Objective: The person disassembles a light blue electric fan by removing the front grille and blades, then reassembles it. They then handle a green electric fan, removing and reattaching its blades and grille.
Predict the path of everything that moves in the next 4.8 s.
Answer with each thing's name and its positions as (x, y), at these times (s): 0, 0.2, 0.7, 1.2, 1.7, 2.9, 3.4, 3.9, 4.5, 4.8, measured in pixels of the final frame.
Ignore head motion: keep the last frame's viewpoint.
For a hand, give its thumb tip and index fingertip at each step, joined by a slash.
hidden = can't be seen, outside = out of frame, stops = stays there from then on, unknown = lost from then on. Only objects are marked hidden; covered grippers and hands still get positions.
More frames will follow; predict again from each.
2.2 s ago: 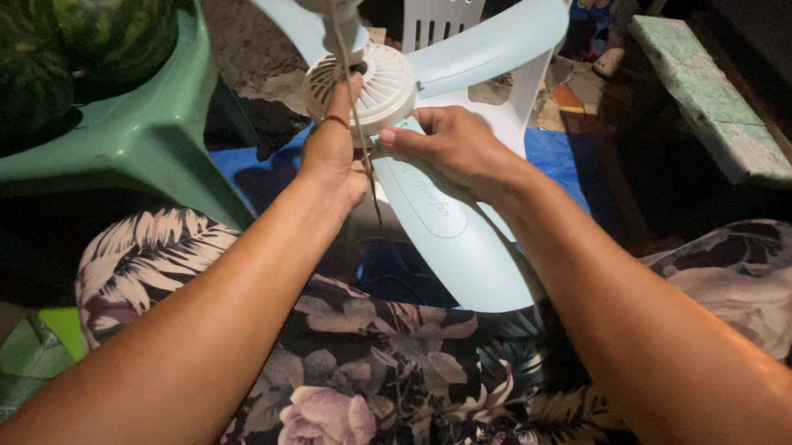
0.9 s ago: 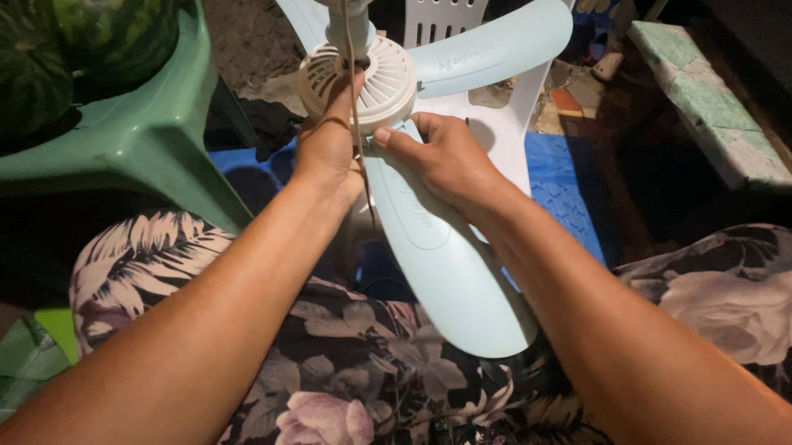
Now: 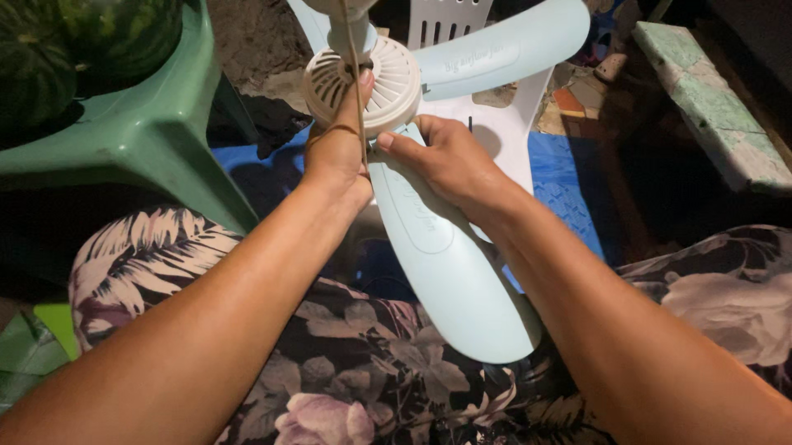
white fan motor body: (363, 84) (361, 83) (358, 79) (359, 68) (361, 72) (338, 72) (340, 59) stops
light blue fan blade: (448, 257) (443, 259) (443, 258) (444, 248) (453, 254) (456, 257) (492, 218) (481, 214) stops
light blue fan blade: (311, 23) (311, 23) (310, 19) (307, 21) (307, 17) (288, 21) (288, 17) (289, 12) (290, 13) hidden
left hand: (363, 78)/(366, 74) (363, 78)/(362, 72) (360, 75)/(355, 68) (357, 68)/(366, 62) (369, 71)/(372, 62) (348, 61)/(353, 73) (339, 51)/(354, 65) (344, 59)/(353, 72) (349, 59)/(354, 67) (326, 51)/(357, 67)
right hand: (381, 140)/(381, 148) (375, 135)/(374, 139) (377, 136)/(376, 141) (379, 128)/(382, 134) (375, 133)/(385, 149) (374, 157)/(389, 161) (467, 132)/(460, 130) (458, 133)/(449, 139) (454, 145)/(437, 138) (459, 152)/(445, 137)

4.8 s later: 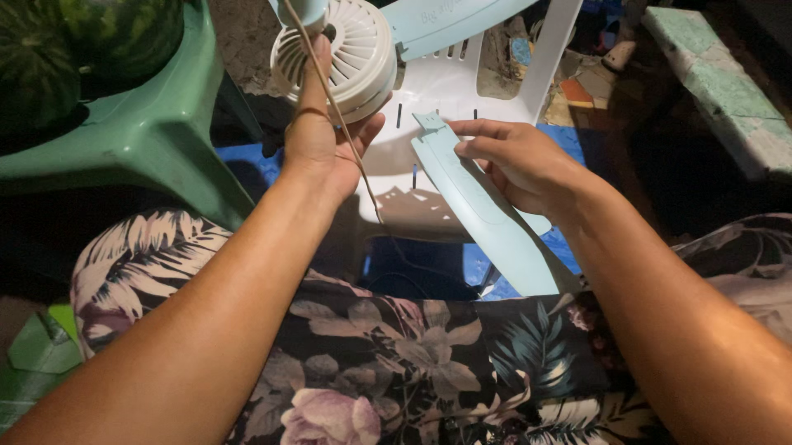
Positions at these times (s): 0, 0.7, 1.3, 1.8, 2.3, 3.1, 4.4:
white fan motor body: (334, 59) (342, 61) (341, 59) (326, 72) (325, 72) (328, 77) (345, 91)
light blue fan blade: (489, 216) (489, 214) (485, 210) (484, 216) (469, 217) (465, 224) (470, 214)
light blue fan blade: hidden hidden hidden (262, 15) (265, 20) (271, 23) (281, 25)
left hand: (317, 49)/(354, 64) (334, 61)/(348, 59) (331, 59)/(343, 56) (313, 56)/(337, 69) (309, 58)/(334, 69) (315, 62)/(337, 72) (324, 72)/(351, 87)
right hand: (462, 150)/(447, 135) (459, 124)/(444, 135) (454, 119)/(436, 138) (439, 150)/(434, 147) (425, 165)/(435, 139) (406, 188)/(427, 136) (405, 197)/(423, 158)

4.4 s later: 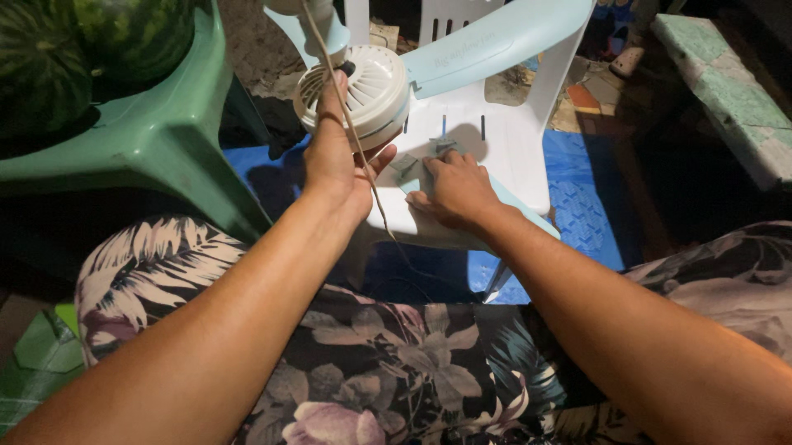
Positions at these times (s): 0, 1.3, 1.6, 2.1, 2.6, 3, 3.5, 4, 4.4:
white fan motor body: (353, 95) (472, 80) (496, 96) (494, 85) (465, 83) (443, 79) (441, 79) (446, 69) (463, 54)
light blue fan blade: (290, 30) (395, 16) (403, 27) (399, 26) (393, 23) (389, 16) (384, 16) (367, 19) hidden
left hand: (333, 76)/(358, 91) (471, 126)/(445, 109) (425, 76)/(426, 67) (486, 151)/(429, 52) (469, 129)/(411, 47) (447, 114)/(382, 39) (448, 105)/(380, 26) (434, 106)/(369, 30) (441, 100)/(414, 108)
right hand: (411, 199)/(430, 161) (532, 76)/(473, 66) (562, 74)/(480, 83) (521, 81)/(470, 128) (496, 104)/(461, 135) (503, 103)/(469, 85) (503, 101)/(466, 89) (480, 110)/(483, 61) (486, 96)/(493, 56)

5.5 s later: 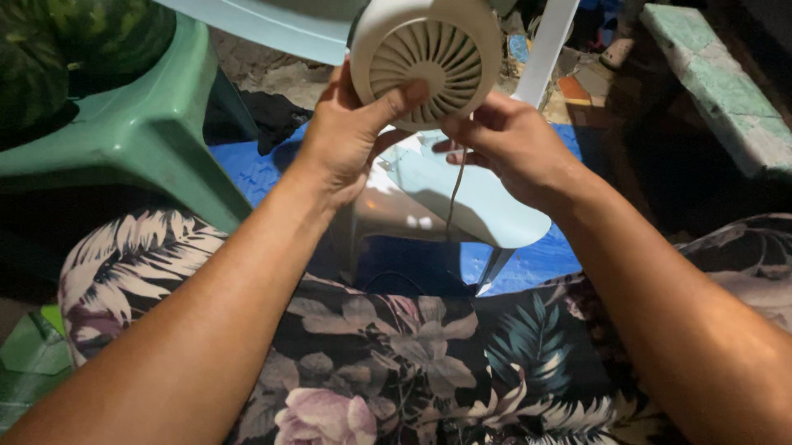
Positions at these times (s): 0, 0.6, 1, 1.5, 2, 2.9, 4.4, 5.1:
white fan motor body: (426, 62) (418, 62) (402, 61) (387, 74) (420, 95) (443, 110) stops
light blue fan blade: hidden (545, 21) (508, 23) (495, 31) (524, 44) (408, 40) (397, 36) (401, 35)
left hand: (416, 93)/(400, 52) (405, 100)/(382, 37) (401, 86)/(380, 58) (339, 56)/(396, 67) (361, 39)/(420, 78) (360, 51)/(463, 108) (357, 54)/(459, 105) (358, 54)/(459, 112)
right hand: (451, 128)/(440, 111) (476, 89)/(477, 57) (457, 85)/(473, 42) (439, 110)/(452, 67) (497, 80)/(481, 81) (513, 58)/(485, 63) stops

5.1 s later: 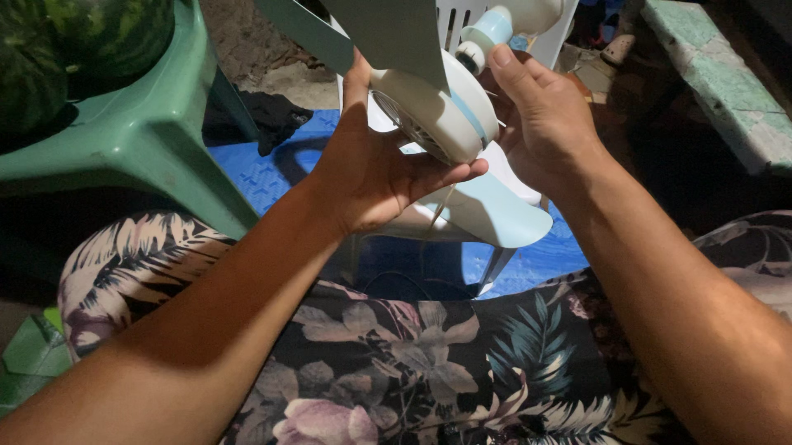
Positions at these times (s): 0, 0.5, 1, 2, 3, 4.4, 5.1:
white fan motor body: (434, 106) (434, 109) (431, 111) (430, 110) (400, 89) (363, 108) (362, 108)
light blue fan blade: (390, 35) (395, 35) (400, 42) (393, 39) (601, 181) (544, 257) (536, 262)
left hand: (346, 55)/(452, 111) (347, 51)/(454, 109) (350, 52)/(453, 100) (344, 53)/(452, 103) (349, 60)/(402, 82) (354, 78)/(398, 87) (350, 73)/(398, 91)
right hand: (501, 56)/(475, 65) (501, 56)/(475, 67) (498, 59)/(477, 80) (495, 59)/(472, 77) (483, 81)/(445, 141) (457, 216)/(413, 133) (448, 227)/(423, 144)

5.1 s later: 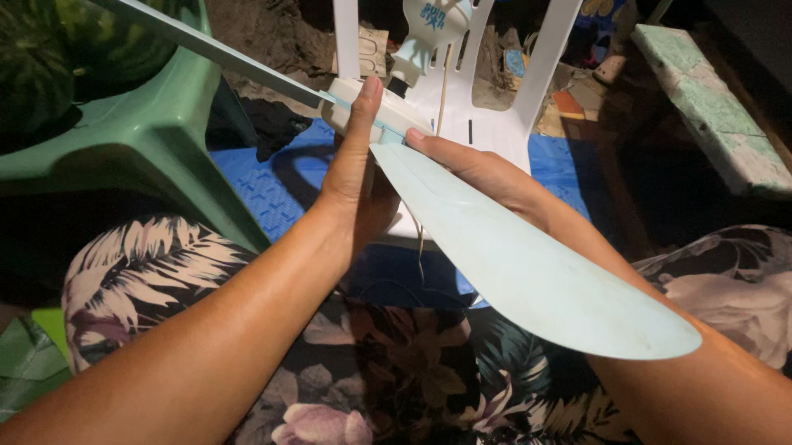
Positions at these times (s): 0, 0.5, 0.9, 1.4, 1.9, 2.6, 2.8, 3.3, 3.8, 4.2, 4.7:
white fan motor body: (376, 116) (372, 115) (369, 114) (370, 110) (368, 111) (378, 109) (379, 109) (392, 107) (365, 69) (360, 87) (363, 88)
light blue fan blade: (532, 262) (525, 267) (527, 259) (522, 270) (522, 272) (523, 277) (517, 282) (502, 290) (554, 311) (588, 268) (609, 214)
left hand: (367, 84)/(407, 102) (373, 81)/(407, 97) (372, 90)/(400, 98) (371, 86)/(395, 89) (374, 83)/(394, 94) (376, 79)/(418, 98) (373, 82)/(421, 96) (394, 88)/(429, 101) (341, 53)/(374, 50) (343, 65)/(372, 64) (344, 60)/(376, 64)
right hand: (454, 227)/(432, 152) (442, 214)/(420, 144) (451, 201)/(428, 165) (424, 154)/(409, 210) (417, 157)/(408, 204) (419, 122)/(387, 165) (426, 146)/(405, 199) (425, 148)/(410, 178) (429, 145)/(408, 180) (486, 115)/(464, 168) (545, 92)/(554, 125)

